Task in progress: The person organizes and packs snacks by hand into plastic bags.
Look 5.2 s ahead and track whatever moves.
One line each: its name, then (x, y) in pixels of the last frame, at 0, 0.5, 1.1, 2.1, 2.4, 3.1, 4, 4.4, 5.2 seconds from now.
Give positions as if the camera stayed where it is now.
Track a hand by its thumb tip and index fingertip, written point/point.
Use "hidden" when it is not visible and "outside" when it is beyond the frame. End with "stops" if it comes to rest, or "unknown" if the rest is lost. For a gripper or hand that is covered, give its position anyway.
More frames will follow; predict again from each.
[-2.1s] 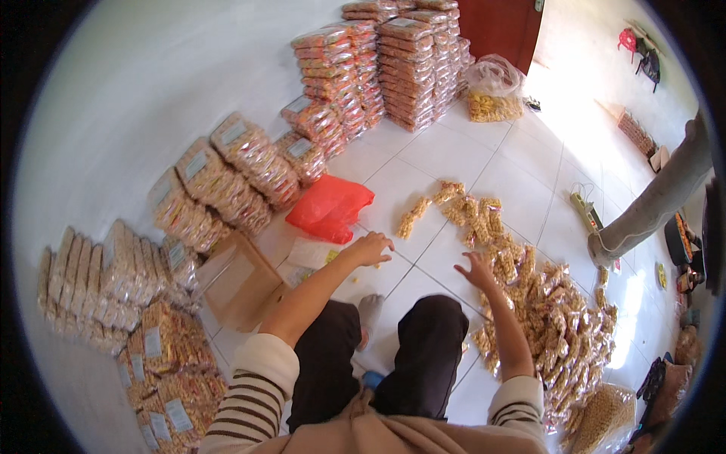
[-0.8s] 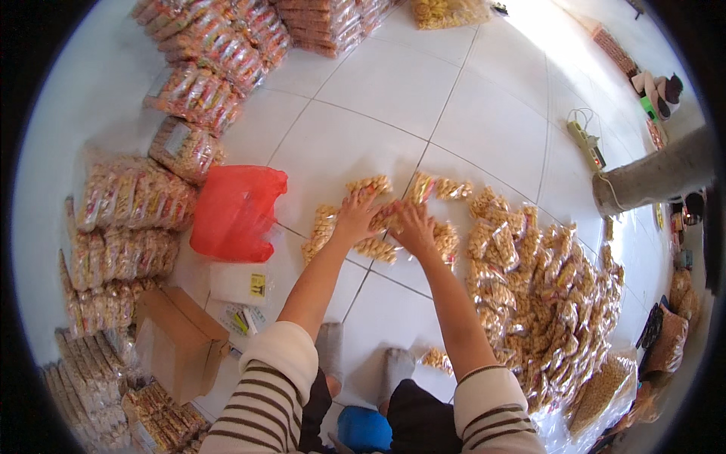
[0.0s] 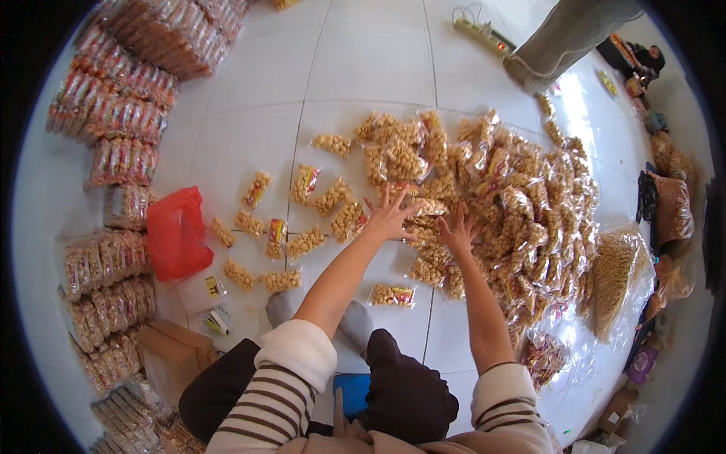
pair of small snack packets: hidden hidden hidden (275, 250) (258, 244) outside outside outside outside
bunch of loose snack packets: (380, 199) (346, 204) (293, 232) (280, 208) stops
left hand: (413, 244)/(423, 202) (349, 238)/(344, 197) (265, 271)/(243, 234) (277, 256)/(254, 254) (250, 254)/(237, 253) outside outside outside outside
right hand: (438, 219)/(460, 200) (369, 205)/(385, 190) (337, 214)/(338, 204) (287, 249)/(279, 228) (271, 245)/(260, 224) outside outside outside outside

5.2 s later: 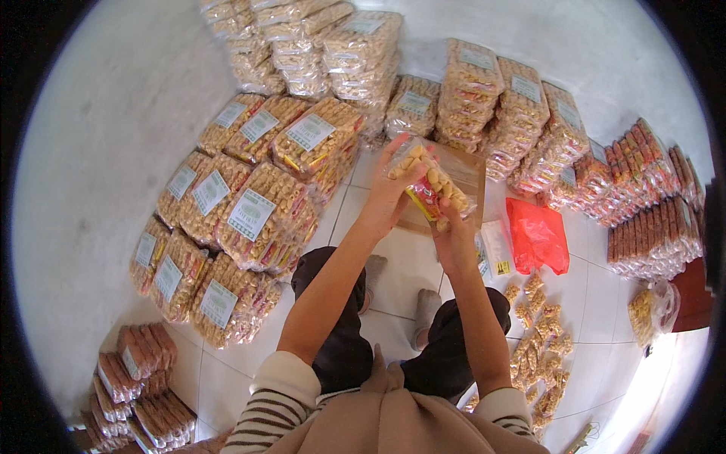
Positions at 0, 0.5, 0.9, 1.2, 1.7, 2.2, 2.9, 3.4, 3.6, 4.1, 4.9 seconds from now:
large clear plastic bag: (454, 173) (454, 173) (454, 173) (454, 173) (454, 173) (454, 173) (442, 172) (448, 159) (457, 156) (459, 163) (479, 166)
pair of small snack packets: (429, 182) (411, 193) (437, 188) (427, 203) (460, 190) (487, 208) (462, 212) (469, 187) (479, 194) (487, 166) (498, 124)
left hand: (417, 160)/(410, 136) (409, 166)/(397, 154) (407, 155)/(410, 153) (412, 161)/(417, 169) (445, 148)/(456, 158) (430, 201)/(429, 189) (446, 188)/(443, 185) (459, 158)/(457, 154) (451, 150)/(444, 149) (489, 189)/(487, 180) (433, 181)/(432, 189)
right hand: (444, 197)/(443, 177) (414, 244)/(407, 198) (431, 219)/(452, 184) (418, 230)/(440, 194) (451, 216)/(476, 185) (481, 215)/(499, 203) (457, 220)/(478, 199) (464, 200)/(485, 183) (472, 208)/(496, 190) (465, 184)/(481, 167) (486, 136)/(494, 137)

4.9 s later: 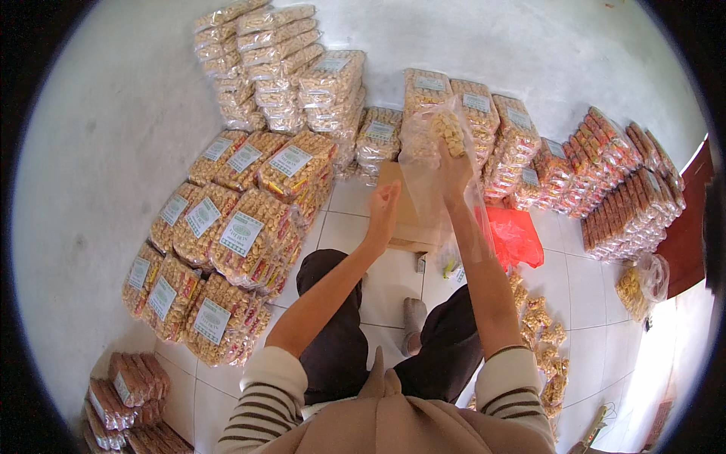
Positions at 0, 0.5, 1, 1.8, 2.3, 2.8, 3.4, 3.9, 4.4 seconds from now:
large clear plastic bag: (437, 170) (432, 180) (409, 206) (417, 207) (416, 208) (419, 207) (412, 197) stops
pair of small snack packets: (449, 133) (444, 142) (421, 193) (424, 189) (428, 194) (428, 182) (419, 183) stops
pair of small snack packets: hidden hidden hidden hidden hidden (504, 295) (494, 305) (516, 272) (504, 224)
left hand: (396, 184)/(397, 193) (404, 171)/(400, 185) (396, 225)/(394, 233) (408, 204)/(411, 191) (419, 210)/(418, 189) (432, 183)/(438, 173) (472, 317)/(489, 303) (502, 279)/(505, 270) (500, 238)/(493, 202)
right hand: (438, 143)/(447, 144) (445, 147)/(453, 135) (417, 198)/(431, 186) (417, 197)/(436, 186) (430, 230)/(441, 212) (511, 317)/(510, 311) (496, 316)/(504, 301) (520, 282)/(533, 278) (515, 228)/(522, 224)

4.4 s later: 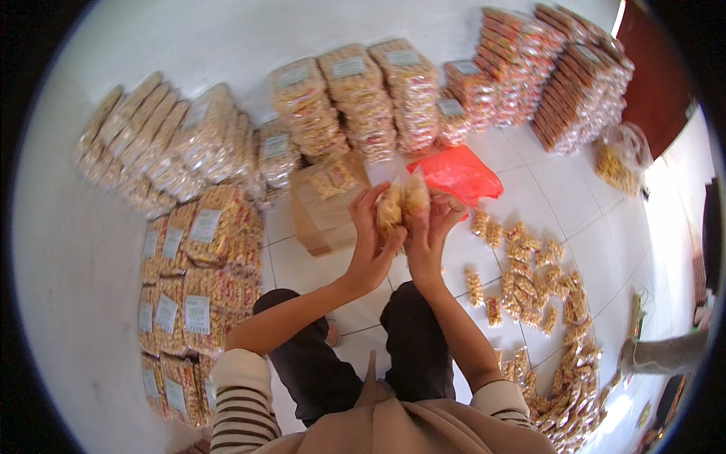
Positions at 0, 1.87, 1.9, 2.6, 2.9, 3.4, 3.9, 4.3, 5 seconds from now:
pair of small snack packets: (403, 207) (328, 221) (331, 224) (385, 211) (399, 219) (386, 258) (374, 271) (368, 255) (328, 209)
left hand: (403, 227)/(379, 187) (303, 190)/(313, 196) (304, 191)/(315, 197) (368, 259)/(346, 233) (361, 254)/(357, 231) (357, 239)/(352, 221) (351, 244)/(342, 224) (347, 246)/(336, 242) (345, 261)/(337, 269)
right hand: (418, 205)/(430, 193) (324, 244)/(331, 203) (324, 244)/(331, 203) (385, 225)/(396, 198) (399, 232)/(410, 206) (384, 261)/(394, 253) (379, 270)/(379, 268) (375, 254)/(374, 249) (326, 221)/(329, 206)

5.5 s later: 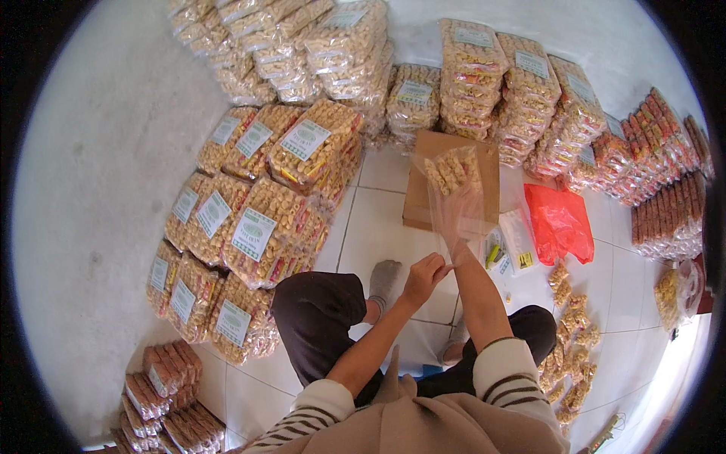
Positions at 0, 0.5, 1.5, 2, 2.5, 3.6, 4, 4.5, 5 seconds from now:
large clear plastic bag: (454, 195) (463, 195) (458, 192) (458, 189) (464, 184) (462, 174) stops
pair of small snack packets: (463, 167) (463, 167) (467, 174) (470, 180) (477, 168) (477, 161) stops
pair of small snack packets: hidden hidden hidden hidden hidden (517, 340) (529, 313) (573, 280) (538, 230)
left hand: (452, 267)/(439, 268) (446, 180)/(427, 174) (448, 186)/(431, 174) (437, 190)/(429, 191) (450, 188)/(440, 179) (503, 342)/(516, 347) (520, 315)/(531, 313) (578, 254)/(574, 261) (536, 248)/(562, 208)
right hand: (436, 187)/(466, 171) (438, 197)/(466, 183) (474, 189)/(481, 172) (445, 223)/(452, 215) (468, 246)/(465, 232) (510, 359)/(526, 357) (525, 331)/(542, 324) (588, 300)/(582, 282) (541, 239)/(538, 222)

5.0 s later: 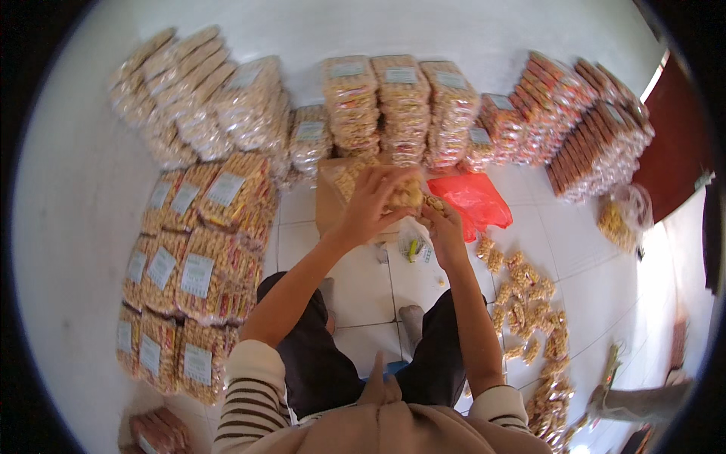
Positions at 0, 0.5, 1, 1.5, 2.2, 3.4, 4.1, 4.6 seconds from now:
large clear plastic bag: (354, 182) (354, 182) (354, 182) (354, 182) (354, 182) (354, 182) (367, 195) (362, 204)
pair of small snack packets: (413, 197) (360, 205) (345, 208) (356, 196) (354, 205) (440, 230) (414, 249) (376, 226)
left hand: (412, 210)/(417, 169) (373, 227)/(363, 175) (345, 178)/(340, 176) (355, 177)/(344, 161) (337, 168)/(339, 171) (399, 252)/(385, 222) (386, 241)/(385, 228) (374, 257)/(374, 242)
right hand: (423, 206)/(419, 195) (368, 209)/(362, 203) (352, 233)/(348, 191) (379, 201)/(355, 196) (354, 229)/(369, 199) (434, 242)/(452, 221) (413, 256)/(418, 244) (377, 230)/(380, 226)

